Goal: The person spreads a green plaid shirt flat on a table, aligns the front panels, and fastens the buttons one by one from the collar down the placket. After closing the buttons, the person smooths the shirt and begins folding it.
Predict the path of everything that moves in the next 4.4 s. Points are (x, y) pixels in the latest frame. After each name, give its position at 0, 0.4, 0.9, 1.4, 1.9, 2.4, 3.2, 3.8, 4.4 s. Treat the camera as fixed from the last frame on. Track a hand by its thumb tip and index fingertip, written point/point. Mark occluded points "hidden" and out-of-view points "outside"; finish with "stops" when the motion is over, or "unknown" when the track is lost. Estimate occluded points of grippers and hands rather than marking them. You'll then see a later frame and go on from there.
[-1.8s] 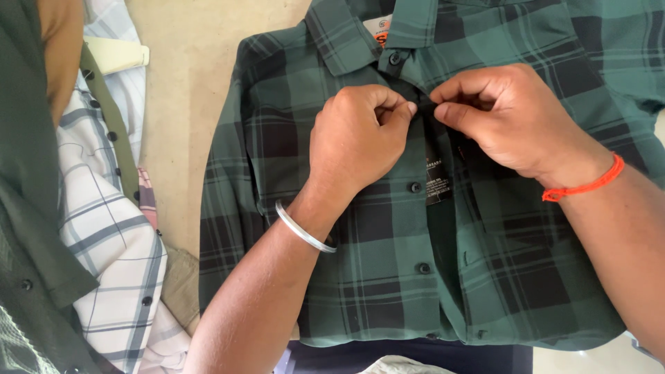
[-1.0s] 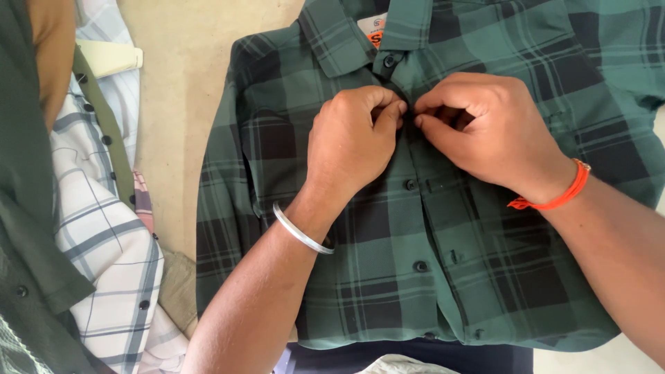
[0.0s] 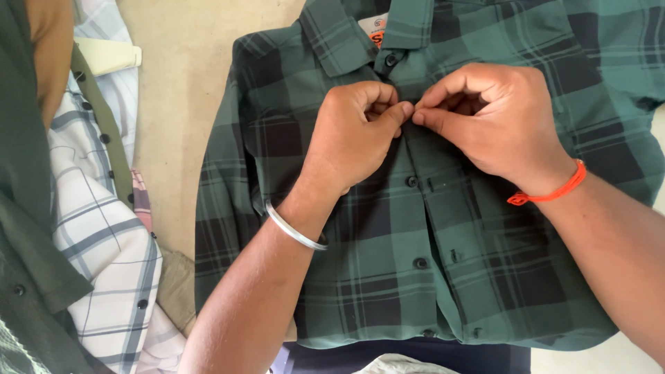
left hand: (411, 105)/(402, 114) (405, 106)/(402, 113) (401, 108)/(404, 108) (405, 113)/(397, 115) (407, 107)/(399, 117) (404, 108)/(399, 115) (400, 106)/(403, 110) (413, 107)/(407, 121) (404, 116)/(390, 128)
right hand: (421, 112)/(428, 101) (418, 114)/(424, 101) (418, 130)/(420, 116) (424, 118)/(425, 110) (433, 116)/(428, 106) (429, 120)/(423, 110) (420, 117)/(421, 110) (419, 116)/(428, 110) (415, 122)/(423, 112)

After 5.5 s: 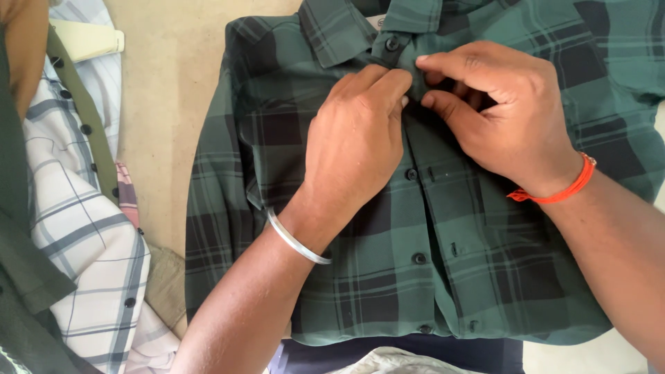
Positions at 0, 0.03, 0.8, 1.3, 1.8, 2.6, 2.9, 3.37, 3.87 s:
green plaid shirt: (421, 182) (421, 182) (422, 185) (426, 186) (429, 188) stops
left hand: (397, 99)/(404, 89) (396, 99)/(402, 90) (405, 98)/(380, 77) (410, 103)/(436, 90) (422, 106)/(430, 99) (425, 109)/(422, 99) (422, 104)/(419, 95) (427, 100)/(429, 99) (415, 129)/(417, 92)
right hand: (427, 96)/(424, 66) (426, 94)/(423, 65) (432, 79)/(435, 74) (431, 93)/(437, 92) (438, 93)/(441, 92) (440, 91)/(436, 92) (447, 92)/(437, 95) (448, 88)/(436, 71) (453, 98)/(447, 81)

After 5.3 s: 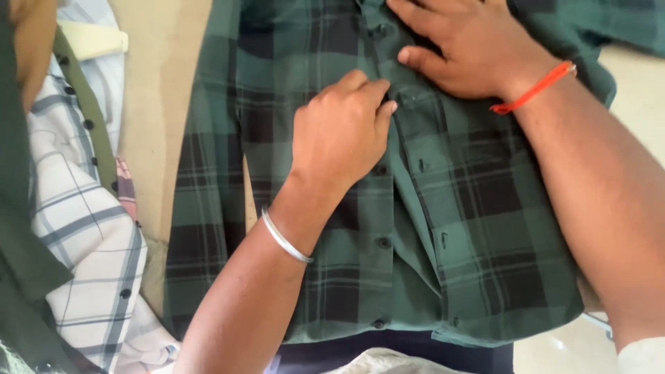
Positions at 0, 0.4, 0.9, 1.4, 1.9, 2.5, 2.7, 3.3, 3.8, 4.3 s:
left hand: (392, 103)/(386, 89) (386, 100)/(387, 87) (384, 96)/(385, 90) (384, 96)/(376, 97) (384, 92)/(377, 99) (384, 89)/(377, 96) (385, 82)/(379, 91) (384, 92)/(378, 98) (386, 92)/(379, 97) (380, 98)/(366, 106)
right hand: (405, 58)/(395, 5) (419, 41)/outside (395, 112)/(422, 109) (400, 110)/(425, 100) (398, 113)/(422, 108) (421, 93)/(422, 98) (422, 90)/(419, 93) (416, 103)/(426, 100) (424, 93)/(423, 89) (415, 96)/(426, 92)

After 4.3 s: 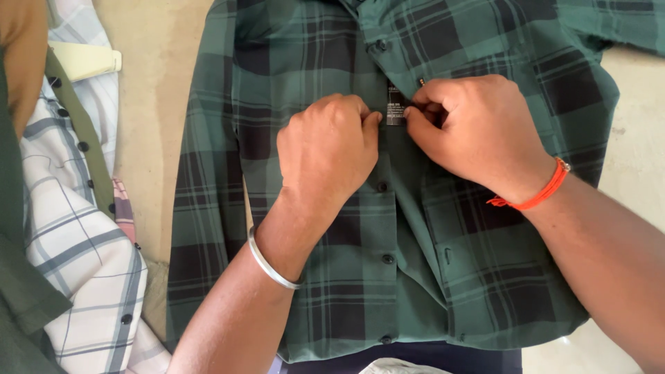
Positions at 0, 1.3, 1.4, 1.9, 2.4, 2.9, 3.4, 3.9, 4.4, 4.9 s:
green plaid shirt: (397, 172) (398, 176) (397, 176) (399, 177) (399, 178) (398, 179) (396, 181) (397, 185) (397, 187) (390, 187)
left hand: (374, 118)/(360, 125) (380, 103)/(374, 121) (380, 102)/(376, 121) (383, 101)/(382, 121) (382, 105)/(383, 115) (387, 111)/(383, 124) (385, 113)/(387, 118) (385, 117)/(386, 119) (382, 120)/(385, 125) (357, 110)/(348, 86)
right hand: (408, 116)/(420, 112) (407, 109)/(405, 113) (408, 109)/(401, 112) (403, 119)/(400, 114) (394, 120)/(395, 120) (388, 131)/(397, 122) (394, 131)/(399, 123) (396, 130)/(401, 121) (398, 128)/(399, 117) (411, 121)/(407, 108)

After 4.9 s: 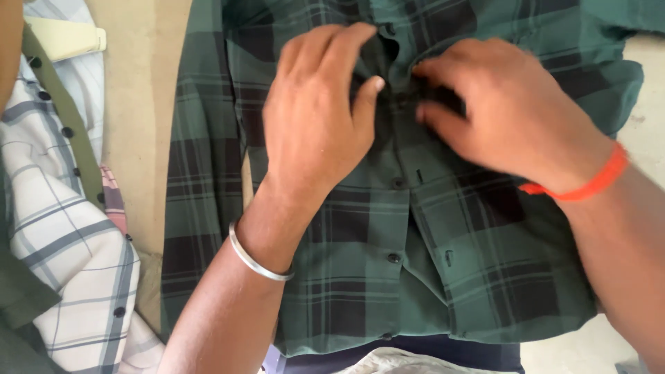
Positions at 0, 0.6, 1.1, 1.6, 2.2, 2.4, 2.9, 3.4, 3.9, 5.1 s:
green plaid shirt: (403, 168) (404, 167) (410, 161) (411, 155) (412, 165) (409, 169) (415, 178) (418, 175) (417, 179) (422, 177)
left hand: (371, 84)/(361, 57) (377, 82)/(355, 13) (384, 47)/outside (393, 73)/(389, 44) (395, 125)/(388, 125) (391, 123)/(385, 128) (393, 144)/(387, 148) (405, 136)/(400, 140) (402, 140)/(393, 143) (412, 126)/(409, 133)
right hand: (429, 96)/(425, 82) (421, 116)/(422, 39) (424, 86)/(429, 10) (427, 81)/(428, 10) (424, 90)/(424, 20) (421, 97)/(419, 28) (433, 117)/(430, 52) (422, 162)/(461, 157) (435, 162)/(452, 143) (443, 132)/(439, 141)

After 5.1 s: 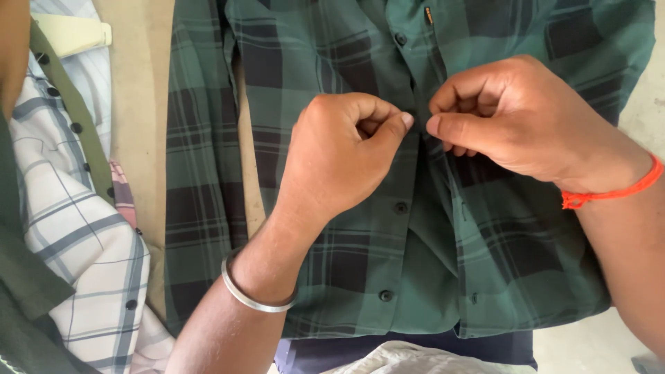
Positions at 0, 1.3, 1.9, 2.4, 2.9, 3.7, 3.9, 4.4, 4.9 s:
left hand: (401, 118)/(399, 125) (397, 113)/(400, 122) (411, 113)/(401, 137) (408, 120)/(398, 123) (396, 124)/(393, 129) (404, 116)/(407, 118) (402, 118)/(398, 125) (395, 111)/(380, 107) (395, 117)/(396, 106)
right hand: (435, 123)/(431, 133) (430, 121)/(420, 123) (416, 132)/(415, 128) (416, 149)/(417, 80) (427, 133)/(411, 99) (413, 127)/(428, 102) (417, 119)/(423, 103) (418, 119)/(437, 111) (407, 114)/(431, 106)

